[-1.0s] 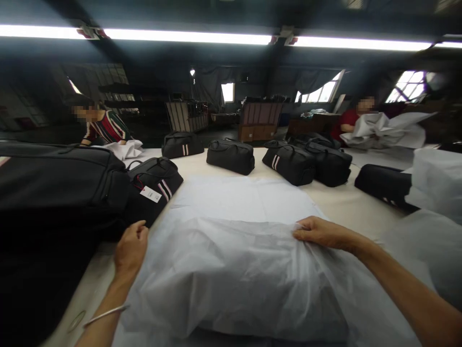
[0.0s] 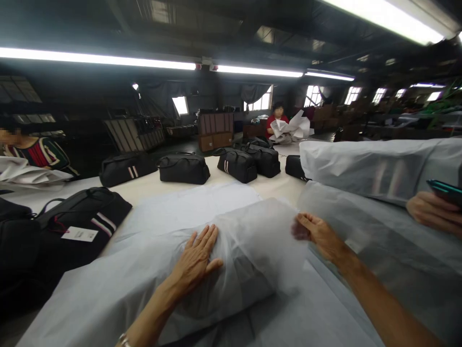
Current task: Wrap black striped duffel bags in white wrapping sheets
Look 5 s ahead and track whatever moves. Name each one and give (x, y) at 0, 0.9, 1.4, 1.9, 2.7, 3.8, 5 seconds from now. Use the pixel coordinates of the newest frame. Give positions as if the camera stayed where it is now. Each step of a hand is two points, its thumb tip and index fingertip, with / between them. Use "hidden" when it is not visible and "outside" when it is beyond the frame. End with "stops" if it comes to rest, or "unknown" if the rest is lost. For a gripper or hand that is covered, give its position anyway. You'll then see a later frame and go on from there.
white wrapping sheet around a black duffel bag: (191, 275) (195, 272) (202, 272) (168, 284) (186, 272) (181, 281) (203, 262)
left hand: (221, 261)/(219, 230) (225, 250)/(221, 229) (232, 255)/(227, 230) (229, 248)/(226, 227) (225, 248)/(222, 226) (216, 230)/(214, 230) (221, 243)/(220, 231)
right hand: (295, 218)/(295, 224) (225, 244)/(216, 227) (242, 231)/(237, 221) (262, 215)/(261, 205) (287, 253)/(276, 250) (268, 238)/(266, 213) (325, 246)/(331, 252)

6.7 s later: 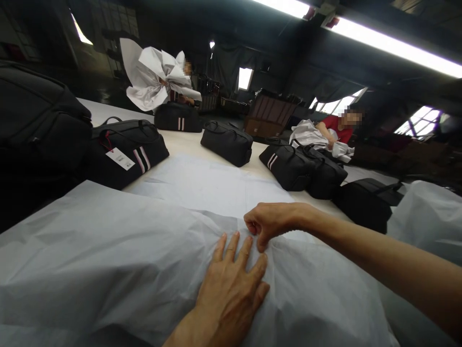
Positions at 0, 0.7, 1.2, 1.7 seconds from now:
white wrapping sheet around a black duffel bag: (202, 280) (207, 275) (182, 289) (175, 269)
left hand: (268, 285)/(267, 256) (273, 295)/(267, 268) (183, 246)/(195, 231) (162, 216)/(171, 212)
right hand: (262, 253)/(254, 236) (263, 238)/(255, 215) (233, 232)/(228, 230) (236, 232)/(234, 224)

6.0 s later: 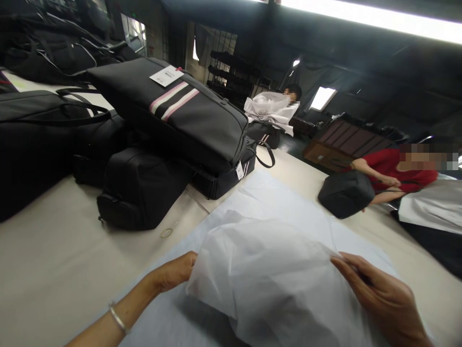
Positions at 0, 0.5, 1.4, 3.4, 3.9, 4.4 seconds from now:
white wrapping sheet around a black duffel bag: (289, 284) (306, 314) (329, 333) hidden hidden outside
left hand: (210, 280)/(216, 276) (207, 239)/(213, 241) (341, 295)/(338, 280) unknown
right hand: (332, 266)/(331, 260) (320, 255)/(317, 254) (359, 265)/(353, 244) unknown

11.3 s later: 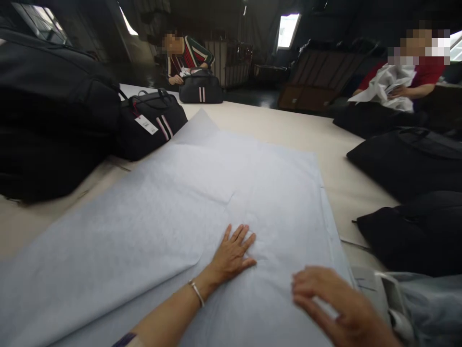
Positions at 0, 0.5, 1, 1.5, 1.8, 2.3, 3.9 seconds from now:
white wrapping sheet: (191, 217) (157, 239) (141, 241) (142, 240) (140, 236) (130, 238) (133, 230)
white wrapping sheet: (285, 227) (291, 281) (294, 306) (288, 319) (287, 316) (276, 334) (252, 337)
left hand: (256, 260)/(256, 233) (164, 261)/(170, 246) outside/(128, 322) outside outside outside (160, 315)/(171, 288)
right hand: (309, 296)/(308, 292) outside outside outside outside outside outside

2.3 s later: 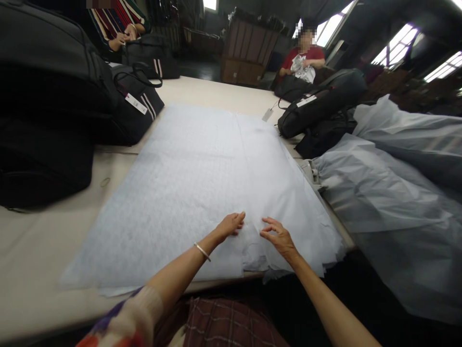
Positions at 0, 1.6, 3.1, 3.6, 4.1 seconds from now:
white wrapping sheet: (184, 193) (178, 191) (192, 169) (191, 187) (187, 190)
white wrapping sheet: (282, 193) (273, 198) (272, 193) stops
left hand: (245, 212)/(245, 221) (234, 207)/(234, 196) unknown
right hand: (262, 232)/(264, 235) (240, 239)/(238, 223) (322, 179)/(321, 182) (328, 183)/(328, 189) (312, 209)/(311, 208)

